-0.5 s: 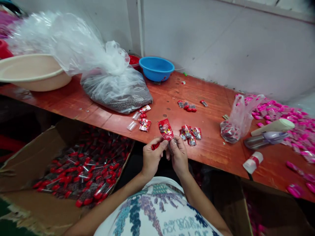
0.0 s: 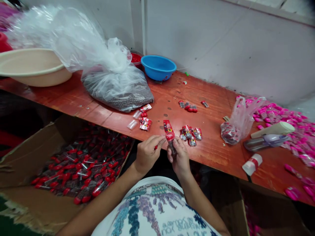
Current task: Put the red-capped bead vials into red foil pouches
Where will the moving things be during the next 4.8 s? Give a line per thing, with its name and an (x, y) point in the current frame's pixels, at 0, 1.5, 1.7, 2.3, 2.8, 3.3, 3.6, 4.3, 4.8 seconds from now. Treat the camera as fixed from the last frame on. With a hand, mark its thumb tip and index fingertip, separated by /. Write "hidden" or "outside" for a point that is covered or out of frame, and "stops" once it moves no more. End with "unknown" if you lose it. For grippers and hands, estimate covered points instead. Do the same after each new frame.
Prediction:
red foil pouch: (169, 130) (155, 129) stops
red-capped bead vial: (172, 147) (166, 140) (168, 139) (173, 138) (172, 139) (167, 140) (169, 141) stops
left hand: (163, 142)/(167, 139) (160, 136)/(158, 130) (162, 137)/(161, 135) (164, 138)/(163, 136) (160, 132)/(159, 132) (160, 131)/(158, 131) (160, 132)/(158, 130) (162, 134)/(160, 133) (162, 137)/(160, 134)
right hand: (174, 141)/(172, 142) (161, 141)/(165, 137) (162, 139)/(166, 136) (167, 137)/(172, 134) (173, 138)/(173, 131) (166, 143)/(168, 135) (167, 144)/(167, 139) (167, 145)/(167, 139) (169, 143)/(167, 138)

